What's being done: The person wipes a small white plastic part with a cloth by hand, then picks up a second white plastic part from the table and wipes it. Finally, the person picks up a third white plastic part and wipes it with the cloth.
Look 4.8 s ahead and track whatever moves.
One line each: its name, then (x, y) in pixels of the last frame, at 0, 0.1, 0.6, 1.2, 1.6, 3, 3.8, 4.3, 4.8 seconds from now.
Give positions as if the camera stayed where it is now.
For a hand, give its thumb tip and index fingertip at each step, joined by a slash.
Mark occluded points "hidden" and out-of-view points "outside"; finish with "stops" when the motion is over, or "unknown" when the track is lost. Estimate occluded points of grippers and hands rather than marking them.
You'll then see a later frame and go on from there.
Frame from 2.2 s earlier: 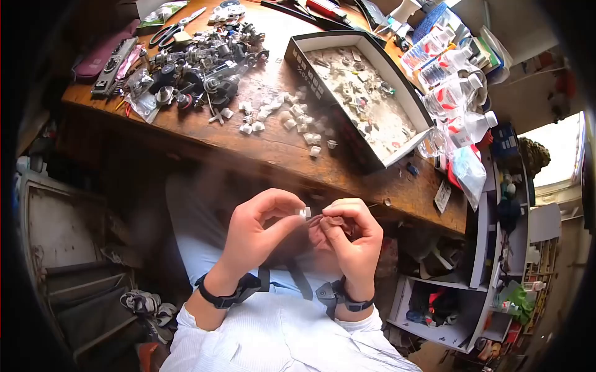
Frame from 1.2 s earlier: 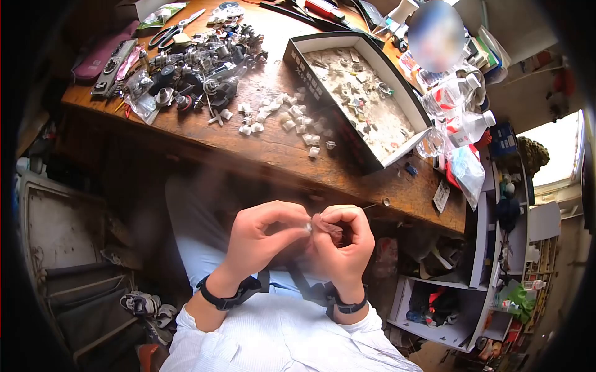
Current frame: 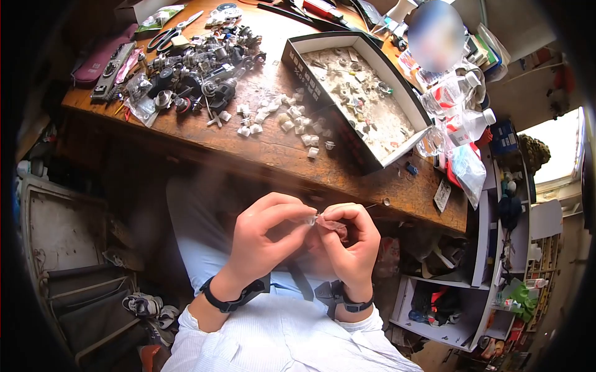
reddish-brown cloth: (332, 230) (331, 229) (329, 226) (325, 228) (327, 229) (333, 229) (317, 236) (297, 236) (288, 240)
small white plastic part: (311, 219) (313, 221) (312, 221) (305, 214) (229, 126) stops
small white plastic part: (244, 131) (244, 131) (244, 131) (244, 131) hidden (316, 216) (297, 209) (291, 197) (256, 182)
left hand: (301, 228)/(309, 212) (302, 229)/(309, 212) (306, 228)/(309, 211) (298, 218)/(304, 205) (286, 147)/(294, 126) (312, 225)/(307, 213) (298, 214)/(295, 203) (293, 201)/(289, 190) (256, 182)/(250, 177)
right hand: (326, 223)/(330, 216) (326, 222)/(328, 216) (321, 220)/(327, 213) (328, 217)/(337, 211) (330, 221)/(340, 216) (324, 224)/(335, 218) (347, 216)/(347, 207) (313, 226)/(311, 213) (311, 234)/(307, 221)

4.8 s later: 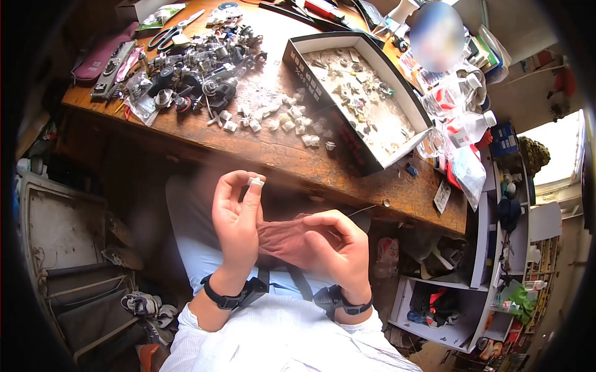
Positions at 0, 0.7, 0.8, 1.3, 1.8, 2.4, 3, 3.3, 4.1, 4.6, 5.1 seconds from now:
reddish-brown cloth: (288, 241) (287, 229) (289, 245) (292, 253) (288, 257) (291, 241) (327, 236) stops
small white plastic part: (256, 182) (265, 199) (271, 200) (272, 200) (270, 202) (294, 210) (305, 219) (307, 226) stops
left hand: (256, 183)/(251, 178) (266, 203)/(258, 193) (273, 207)/(266, 197) (276, 206)/(266, 195) (273, 207)/(263, 197) (287, 211)/(289, 202) (300, 225)/(300, 217) (297, 230)/(303, 223) (302, 227)/(305, 217) stops
right hand: (311, 235)/(307, 222) (301, 243)/(300, 226) (301, 245)/(299, 225) (300, 249)/(297, 228) (292, 251)/(291, 228) (308, 231)/(312, 226) (313, 226)/(325, 222) (310, 231)/(320, 227) (320, 229)/(322, 222) (316, 227)/(325, 225) (316, 227)/(323, 222)

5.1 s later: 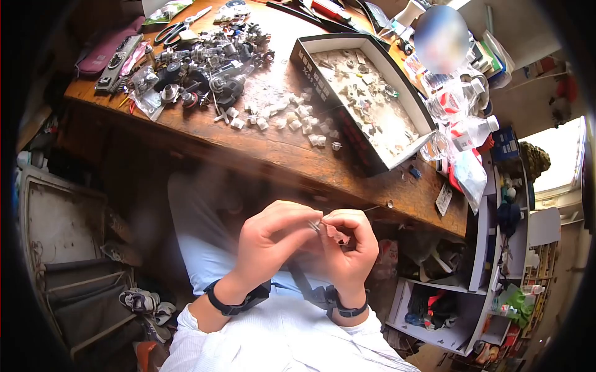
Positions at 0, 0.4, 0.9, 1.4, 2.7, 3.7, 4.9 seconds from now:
left hand: (307, 229)/(314, 213) (307, 228)/(319, 210) (311, 240)/(320, 225) (310, 226)/(313, 205) (309, 228)/(315, 215) stops

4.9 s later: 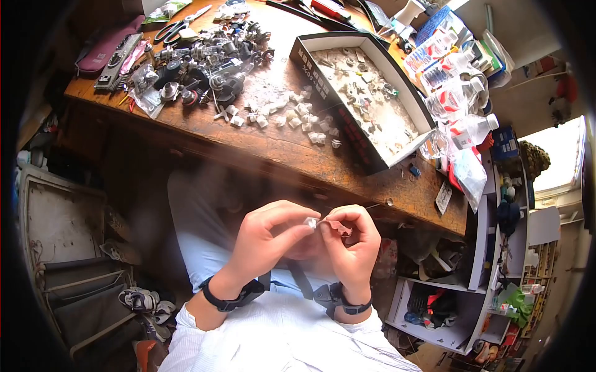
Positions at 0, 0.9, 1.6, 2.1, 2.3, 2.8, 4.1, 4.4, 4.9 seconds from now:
reddish-brown cloth: (335, 231) (332, 231) (331, 235) (332, 234) (333, 234) (332, 234) (333, 228) (322, 231) (330, 232)
small white plastic part: (311, 222) (311, 229) (311, 226) (316, 226) (317, 224) (317, 225) (312, 220) (263, 125) (254, 133)
left hand: (308, 232)/(316, 216) (301, 236)/(317, 215) (303, 233)/(318, 209) (306, 235)/(322, 211) (305, 231)/(317, 212) (308, 229)/(315, 215) (306, 226)/(314, 213) (257, 137)/(260, 118) (296, 131)/(299, 118)
right hand: (324, 225)/(331, 219) (322, 225)/(328, 219) (321, 232)/(326, 224) (323, 232)/(326, 225) (325, 231)/(330, 224) (326, 229)/(329, 224) (323, 222)/(329, 218) (332, 220)/(339, 219) (341, 221)/(346, 219)

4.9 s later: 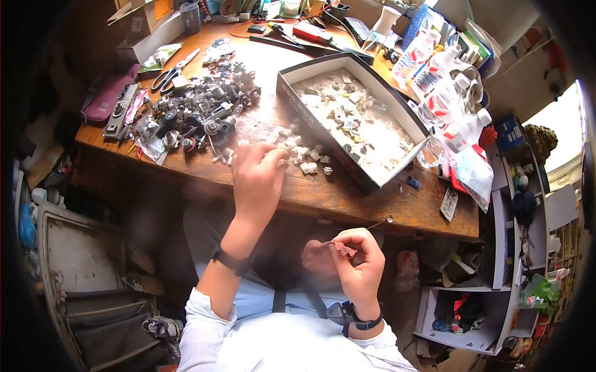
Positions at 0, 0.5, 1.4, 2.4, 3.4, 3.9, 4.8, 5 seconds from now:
small white plastic part: (282, 162) (312, 239) (311, 250) stops
left hand: (285, 166)/(285, 154) (308, 243)/(303, 235) (302, 253)/(306, 248) (305, 250)/(306, 241) (306, 255)/(305, 242) stops
right hand: (334, 244)/(339, 242) (321, 244)/(328, 237) (324, 249)/(325, 245) (322, 250)/(322, 244) (317, 254)/(326, 249) (321, 253)/(327, 247) (321, 251)/(328, 245) (321, 245)/(324, 241)

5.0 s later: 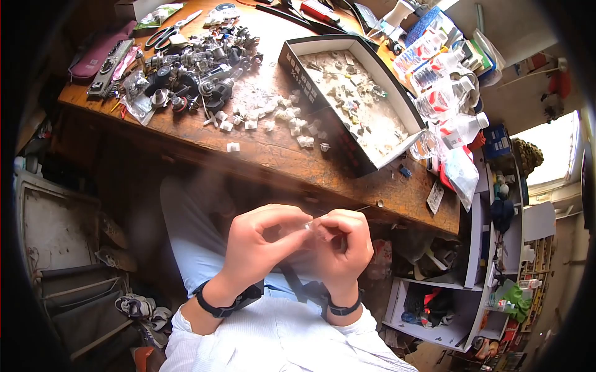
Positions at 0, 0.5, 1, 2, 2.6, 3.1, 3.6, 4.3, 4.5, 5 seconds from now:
reddish-brown cloth: (324, 235) (324, 235) (329, 233) (316, 253) (333, 236) (314, 245) (315, 247) (329, 233) (321, 238) (319, 236)
left hand: (304, 234)/(307, 220) (301, 233)/(305, 215) (297, 230)/(301, 203) (303, 233)/(310, 219) (302, 236)/(310, 228) (304, 237)/(304, 223) stops

